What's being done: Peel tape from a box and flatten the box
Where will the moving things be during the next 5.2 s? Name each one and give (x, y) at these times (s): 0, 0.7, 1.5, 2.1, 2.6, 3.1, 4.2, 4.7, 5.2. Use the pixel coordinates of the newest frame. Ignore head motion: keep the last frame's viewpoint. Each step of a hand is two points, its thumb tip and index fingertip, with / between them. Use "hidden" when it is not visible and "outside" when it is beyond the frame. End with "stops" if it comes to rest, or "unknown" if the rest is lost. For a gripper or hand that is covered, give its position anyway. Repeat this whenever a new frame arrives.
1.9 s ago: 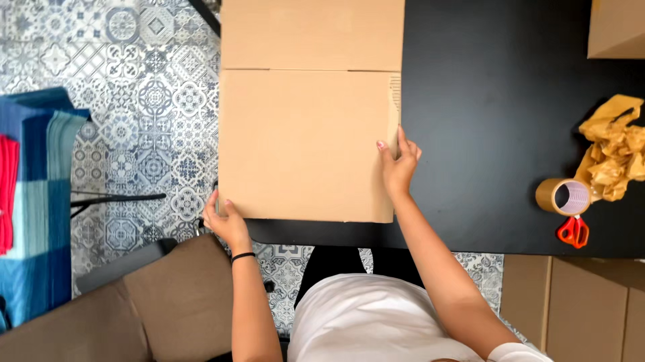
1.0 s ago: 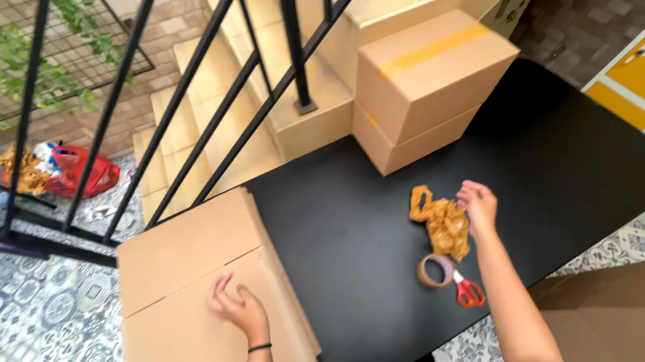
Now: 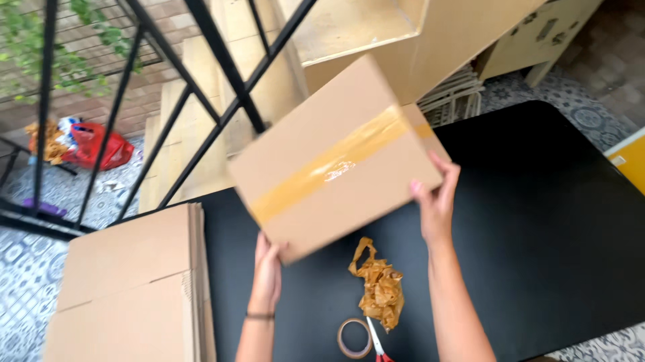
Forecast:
small cardboard box: (338, 161) (244, 328) (237, 335) (237, 336) (236, 336) (238, 335) (227, 337) (235, 326) (237, 329)
strip of brown packing tape: (333, 166) outside outside outside outside outside outside outside outside
left hand: (287, 245)/(273, 221) outside outside outside outside outside outside outside outside
right hand: (415, 184)/(433, 161) outside outside outside outside outside outside outside outside

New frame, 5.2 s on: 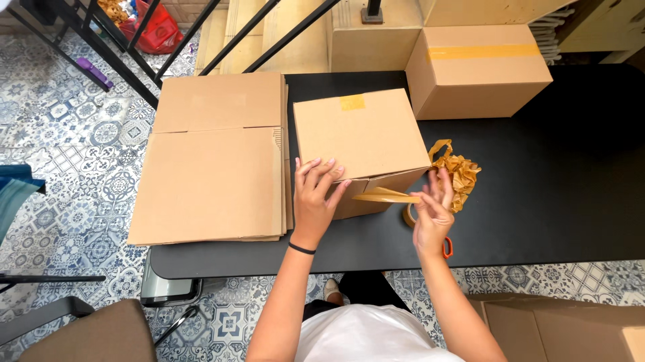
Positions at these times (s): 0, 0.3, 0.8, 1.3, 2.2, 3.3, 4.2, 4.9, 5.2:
small cardboard box: (360, 151) (360, 148) (364, 149) (349, 180) (345, 172) (351, 161) (356, 158) (377, 151) (353, 184)
strip of brown packing tape: (383, 196) (380, 203) (377, 208) (356, 200) (353, 209) (468, 202) (465, 174) hidden hidden
strip of brown packing tape: (352, 103) (352, 103) (356, 100) hidden hidden hidden hidden hidden (425, 85)
left hand: (349, 182)/(342, 170) (351, 181)/(343, 169) (342, 192)/(292, 167) (315, 194)/(294, 174) (364, 242)/(333, 195) (372, 243)/(355, 194) (375, 189)/(356, 173) (331, 191)/(328, 177) (317, 215)/(320, 194)
right hand: (413, 195)/(414, 192) (405, 216)/(403, 206) (418, 189)/(422, 177) (385, 196)/(402, 174) (360, 216)/(360, 215) (523, 196)/(509, 182) (449, 173)/(474, 160) (434, 160)/(416, 170) (431, 166)/(411, 172)

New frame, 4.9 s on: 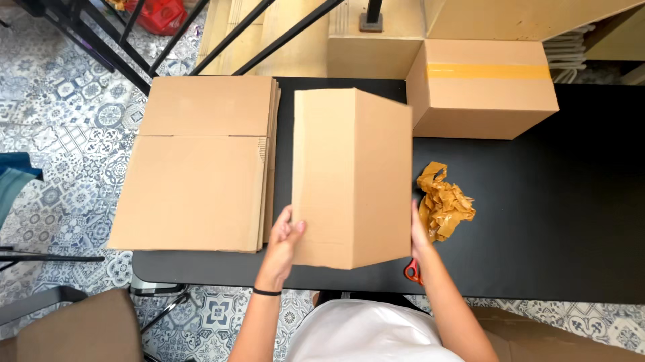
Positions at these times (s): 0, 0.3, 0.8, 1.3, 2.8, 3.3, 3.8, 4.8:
small cardboard box: (353, 179) (328, 208) (306, 243) (330, 209) (319, 220) (320, 220) (321, 222) (322, 232)
strip of brown packing tape: hidden (396, 127) (336, 248) (327, 246) (323, 251) (324, 251) (327, 247) (321, 278)
left hand: (300, 220)/(300, 203) (287, 239)/(294, 216) (255, 222)/(242, 176) (248, 232)/(258, 195) (290, 256)/(278, 235) (291, 256)/(278, 235) (291, 259)/(277, 237) (294, 265)/(274, 243)
right hand: (410, 196)/(395, 198) (408, 199)/(392, 198) (369, 249)/(382, 223) (371, 263)/(390, 233) (335, 235)/(337, 235) (341, 238)/(339, 241) (338, 235)/(341, 239) (323, 306)/(325, 304)

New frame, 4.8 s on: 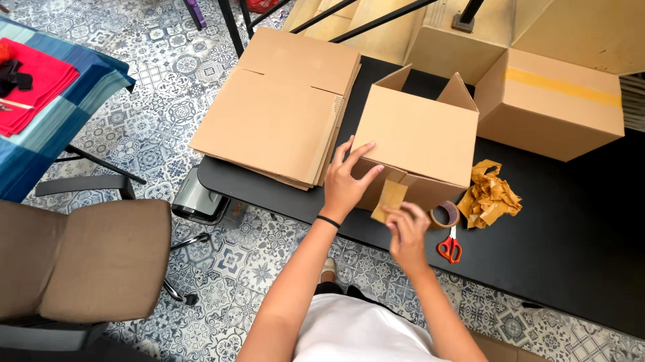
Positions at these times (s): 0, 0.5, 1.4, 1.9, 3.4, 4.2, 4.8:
small cardboard box: (415, 146) (412, 146) (405, 144) (404, 131) (396, 143) stops
strip of brown packing tape: (390, 199) (371, 245) (366, 244) (380, 252) (449, 251) (484, 219) (535, 186)
left hand: (382, 169)/(373, 144) (381, 168)/(372, 141) (366, 197)/(403, 191) (399, 181)/(420, 153) (432, 216)/(459, 241) (497, 224)/(489, 217) (495, 219)/(495, 207)
right hand: (386, 222)/(387, 224) (368, 279)/(366, 280) (359, 280)/(358, 282) (379, 288)/(368, 289) (457, 264)/(449, 256) (508, 221)/(489, 220) (534, 198)/(528, 201)

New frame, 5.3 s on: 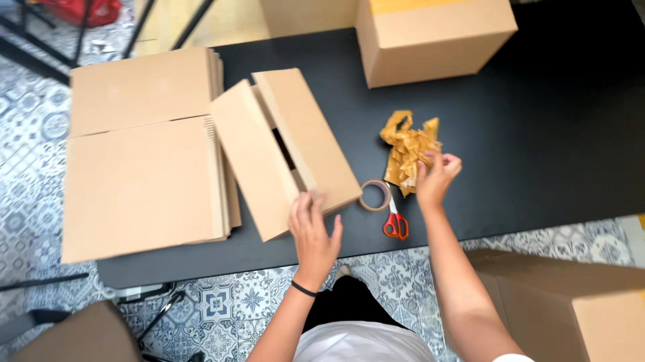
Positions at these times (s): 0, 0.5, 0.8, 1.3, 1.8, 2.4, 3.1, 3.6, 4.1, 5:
small cardboard box: (285, 151) (273, 159) (270, 161) (272, 157) (282, 169) (285, 160) (285, 165) (287, 152) (272, 117) (273, 155)
left hand: (335, 217)/(324, 198) (224, 230)/(213, 215) (201, 232)/(195, 218) (204, 235)/(200, 219) (196, 252)/(190, 227) (286, 155)/(282, 122) (264, 80)/(280, 76) (182, 84)/(182, 51) (98, 228)/(136, 213) (198, 256)/(181, 232)
right hand: (420, 163)/(426, 158) (321, 216)/(329, 186) (313, 219)/(322, 213) (253, 235)/(254, 183) (262, 248)/(266, 238) (264, 256)/(267, 256) (287, 261)/(272, 268) (285, 230)/(288, 228) (364, 189)/(371, 181) (261, 255)/(252, 239)

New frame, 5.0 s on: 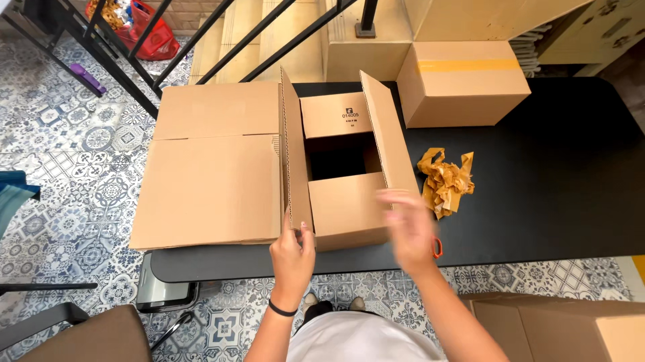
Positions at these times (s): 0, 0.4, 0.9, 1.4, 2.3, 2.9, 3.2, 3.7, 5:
small cardboard box: (345, 166) (348, 165) (351, 172) (351, 166) (359, 152) (311, 189) (315, 225) (311, 216) (212, 159)
left hand: (304, 229)/(291, 208) (288, 226)/(275, 206) (299, 218)/(321, 192) (339, 134)/(343, 98) (351, 58)/(354, 30) (278, 220)/(291, 202) (267, 233)/(283, 213) (288, 258)/(274, 243) (157, 186)/(145, 174)
right hand: (393, 211)/(385, 200) (354, 183)/(353, 171) (382, 229)/(377, 224) (396, 234)/(383, 231) (445, 224)/(460, 185) (383, 217)/(365, 196) (317, 267)/(305, 241) (358, 234)/(375, 218) (272, 205)/(284, 197)

